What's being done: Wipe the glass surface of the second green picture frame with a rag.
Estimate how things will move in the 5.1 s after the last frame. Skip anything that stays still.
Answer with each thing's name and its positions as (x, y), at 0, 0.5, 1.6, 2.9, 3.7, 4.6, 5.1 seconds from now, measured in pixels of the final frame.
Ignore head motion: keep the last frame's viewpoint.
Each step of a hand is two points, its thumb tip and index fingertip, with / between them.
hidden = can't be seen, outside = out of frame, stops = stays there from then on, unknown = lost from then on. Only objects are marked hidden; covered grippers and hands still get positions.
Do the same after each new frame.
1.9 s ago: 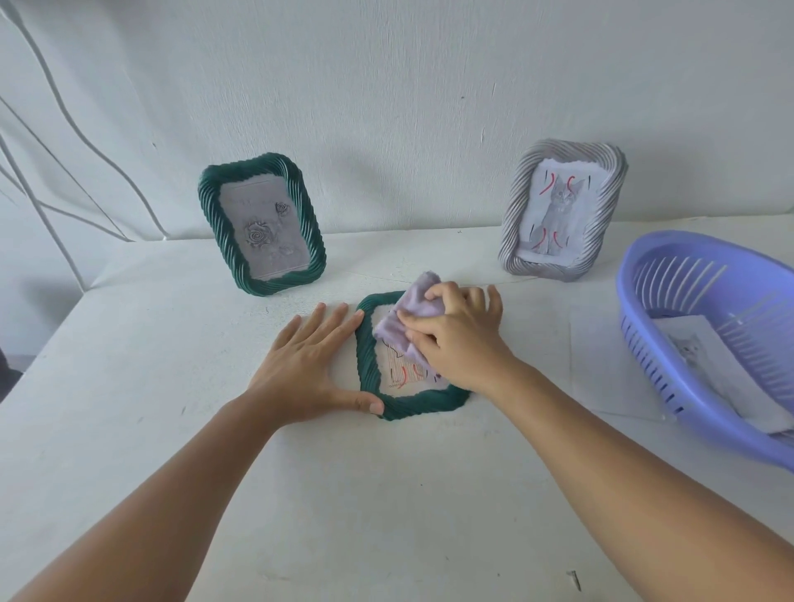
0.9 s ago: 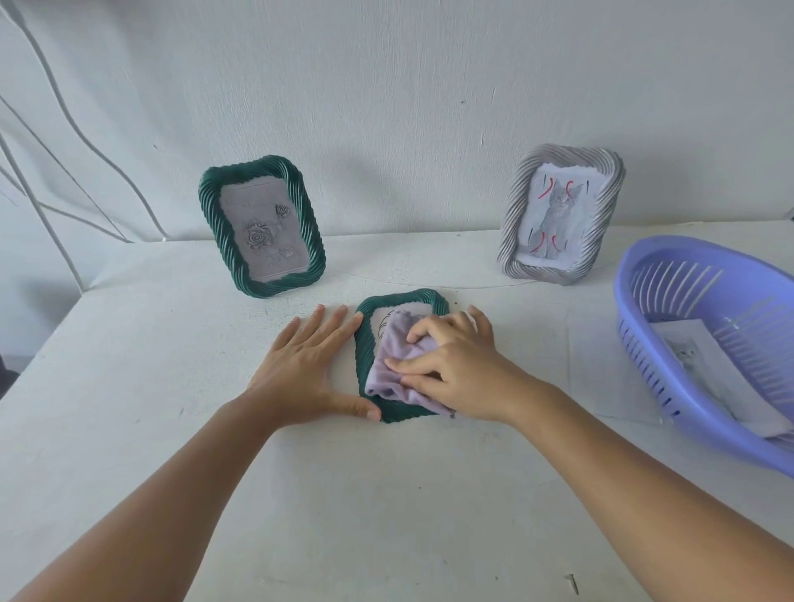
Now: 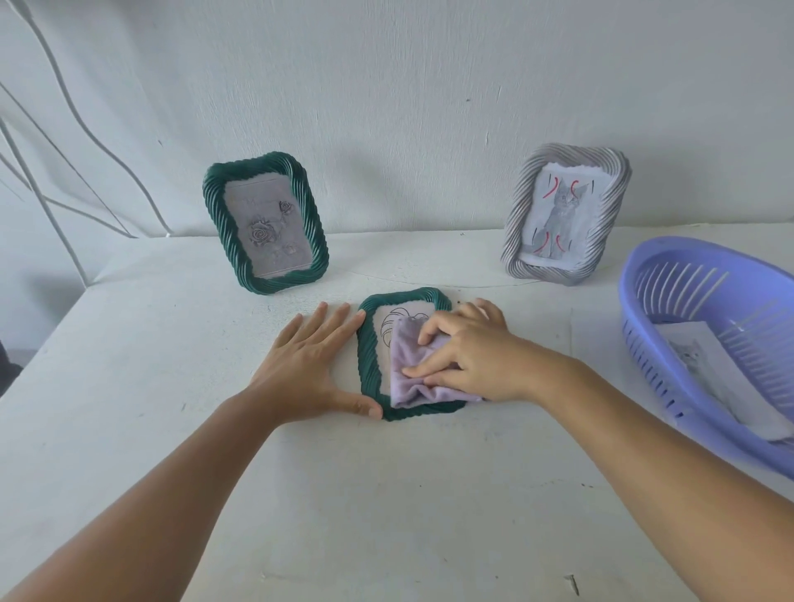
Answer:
lilac rag: (422, 366) (428, 359) (423, 327) (421, 344) (430, 343) (274, 366) (270, 353)
left hand: (383, 409)/(362, 304) (383, 409)/(362, 304) (383, 408)/(363, 304) (382, 407)/(364, 305) (402, 335)/(395, 287) (253, 356)/(224, 300) (382, 338)/(357, 294)
right hand: (418, 371)/(402, 366) (427, 363)/(409, 358) (420, 337)/(407, 327) (426, 351)/(408, 332) (429, 349)/(418, 315) (438, 338)/(443, 292) (438, 341)/(456, 304)

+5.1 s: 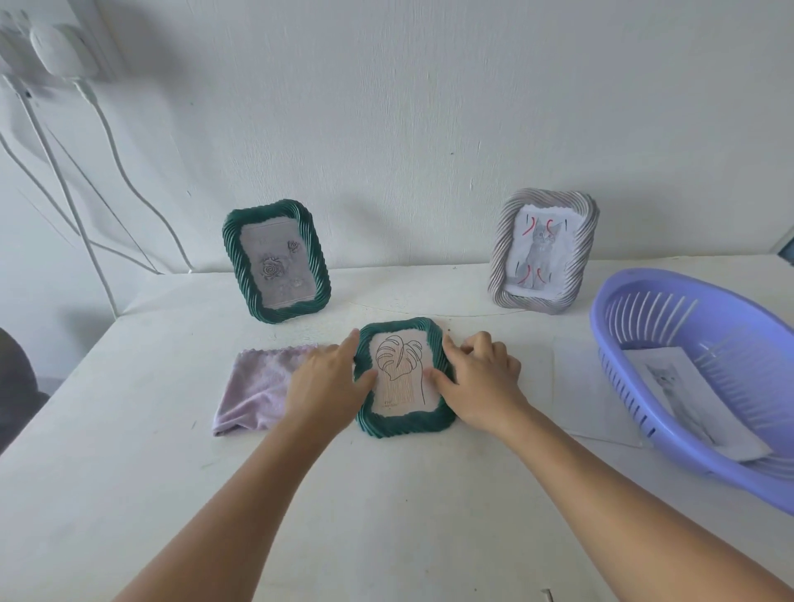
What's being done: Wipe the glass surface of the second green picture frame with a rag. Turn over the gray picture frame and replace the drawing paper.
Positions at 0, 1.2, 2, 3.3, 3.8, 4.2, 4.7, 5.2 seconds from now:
green picture frame with leaf drawing: (404, 376) (395, 308) (392, 245) (387, 253) stops
gray picture frame: (543, 251) (543, 251) (543, 251) (543, 251) (543, 251) (538, 250) (538, 240) (488, 241)
paper with cat drawing: (543, 252) (543, 252) (543, 252) (543, 252) (543, 252) (537, 250) (537, 241) (486, 243)
left hand: (375, 362)/(353, 322) (364, 326)/(336, 261) (368, 260)/(346, 194) (363, 272)/(338, 210) (401, 244)/(376, 189) (505, 240)/(506, 180) (496, 246)/(501, 179) (446, 250)/(439, 176)
right hand: (427, 365)/(445, 331) (423, 329)/(446, 259) (411, 272)/(441, 200) (411, 285)/(431, 213) (473, 239)/(522, 177) (552, 254)/(599, 187) (573, 247)/(605, 175) (525, 247)/(555, 173)

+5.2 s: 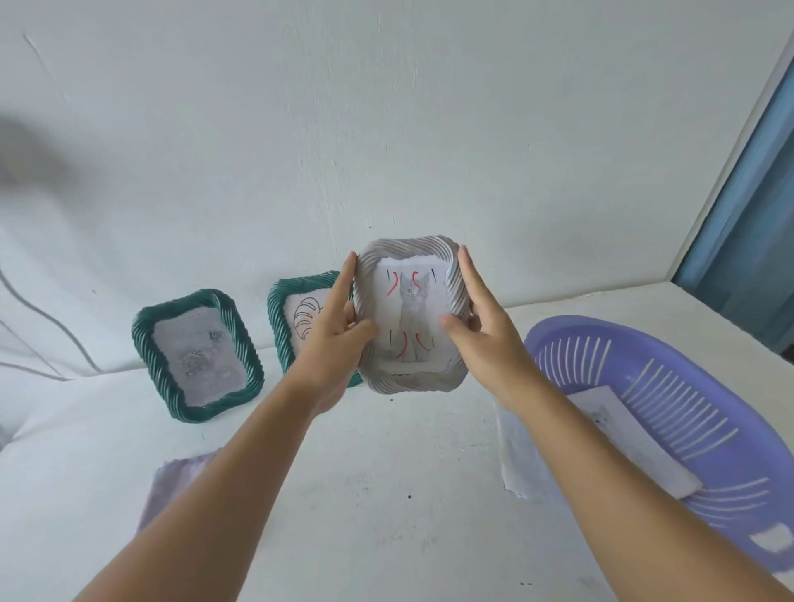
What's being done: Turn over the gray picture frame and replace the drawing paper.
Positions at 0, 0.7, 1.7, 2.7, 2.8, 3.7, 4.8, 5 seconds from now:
gray picture frame: (412, 314) (376, 377) (355, 449) (370, 485) (370, 485) (367, 487) (356, 475) (356, 475)
brown cardboard frame backing: hidden hidden (355, 452) (368, 487) (368, 487) (366, 487) (357, 473) (357, 473)
paper with cat drawing: (412, 314) (375, 377) hidden hidden hidden hidden hidden hidden
left hand: (372, 327)/(354, 258) (334, 389)/(317, 314) (304, 406)/(291, 379) (320, 429)/(316, 421) (315, 431)/(317, 421) (310, 446)/(293, 413) (328, 564)/(327, 533) (329, 564)/(329, 538)
right hand: (447, 317)/(460, 248) (405, 382)/(419, 310) (352, 419)/(394, 347) (387, 410)/(390, 412) (389, 410)/(390, 411) (399, 424)/(401, 389) (400, 547)/(402, 506) (400, 545)/(400, 504)

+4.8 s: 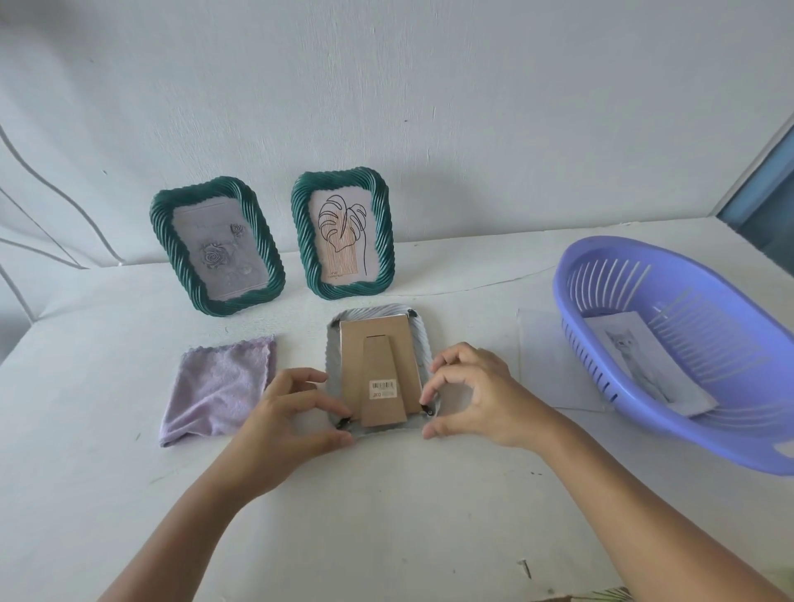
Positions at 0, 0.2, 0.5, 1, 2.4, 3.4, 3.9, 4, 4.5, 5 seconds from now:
gray picture frame: (380, 370) (380, 370) (380, 372) (379, 370) (416, 367) stops
brown cardboard frame backing: (380, 370) (379, 370) (379, 370) (379, 370) (414, 365) (417, 356) (404, 336) (391, 329) (322, 358) (315, 378)
left hand: (351, 443)/(351, 417) (352, 443)/(353, 422) (352, 441)/(351, 429) (353, 441)/(351, 428) (373, 356)/(375, 335) (372, 339)/(358, 313) (381, 323)/(369, 280) (363, 320)/(349, 280) (296, 353)/(296, 315) (290, 370)/(289, 349)
right hand: (420, 434)/(423, 400) (420, 433)/(421, 399) (420, 434)/(420, 403) (420, 431)/(417, 415) (425, 337)/(432, 315) (402, 345)/(434, 303) (401, 312)/(432, 273) (411, 300)/(436, 261) (338, 355)/(355, 291) (330, 374)/(338, 335)

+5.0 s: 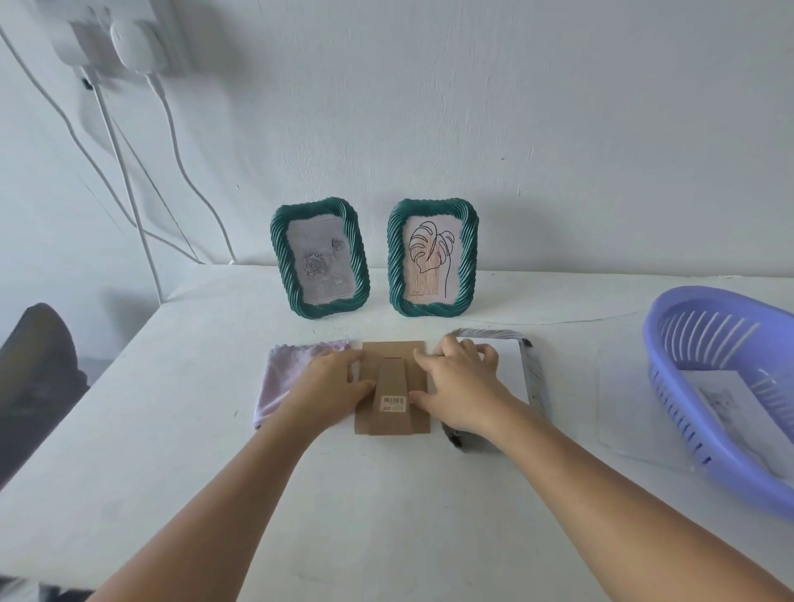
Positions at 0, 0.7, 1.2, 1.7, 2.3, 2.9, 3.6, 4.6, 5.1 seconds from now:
paper with cat drawing: (502, 379) (502, 379) (517, 391) (533, 371) (551, 350) (626, 388) (644, 418) (607, 431) (607, 431)
paper with cat drawing: (742, 422) (742, 422) (742, 422) (742, 422) (742, 422) (742, 422) (742, 422) (725, 425) (732, 412)
purple plastic basket: (734, 400) (734, 400) (734, 400) (734, 400) (734, 400) (734, 400) (734, 400) (780, 414) (782, 415)
left hand: (371, 376)/(369, 357) (434, 357)/(433, 325) (448, 373)/(455, 354) (453, 361)/(444, 327) (518, 338)/(481, 286) (598, 367)/(561, 313) (643, 384)/(600, 338) (674, 387)/(629, 325) (683, 390)/(629, 326)
right hand: (407, 386)/(415, 351) (497, 364)/(505, 333) (504, 381)/(527, 343) (532, 356)/(536, 306) (556, 345)/(608, 282) (671, 370)/(707, 317) (655, 378)/(727, 321) (730, 432)/(759, 359) (775, 396)/outside

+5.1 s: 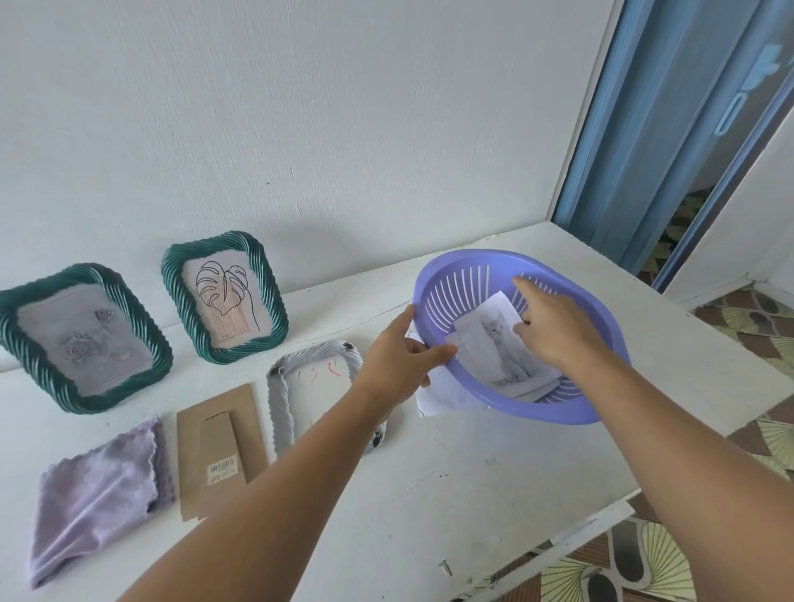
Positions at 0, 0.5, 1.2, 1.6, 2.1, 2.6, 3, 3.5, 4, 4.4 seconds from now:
paper with cat drawing: (502, 344) (503, 334) (346, 312) (301, 368) (314, 393) (321, 398) stops
left hand: (454, 344)/(413, 305) (458, 337)/(416, 299) (342, 273)/(327, 265) (268, 326)/(261, 304) (294, 391)/(290, 353) (301, 396)/(294, 356) (305, 404)/(298, 374) (304, 408)/(295, 383) (303, 405)/(296, 381) (298, 399)/(272, 424)
right hand: (519, 322)/(517, 276) (519, 310)/(516, 260) (352, 314)/(361, 233) (315, 354)/(296, 326) (330, 379)/(320, 347) (334, 384)/(323, 354) (335, 397)/(328, 363) (336, 397)/(328, 369) (336, 393)/(333, 353) (343, 377)/(348, 350)

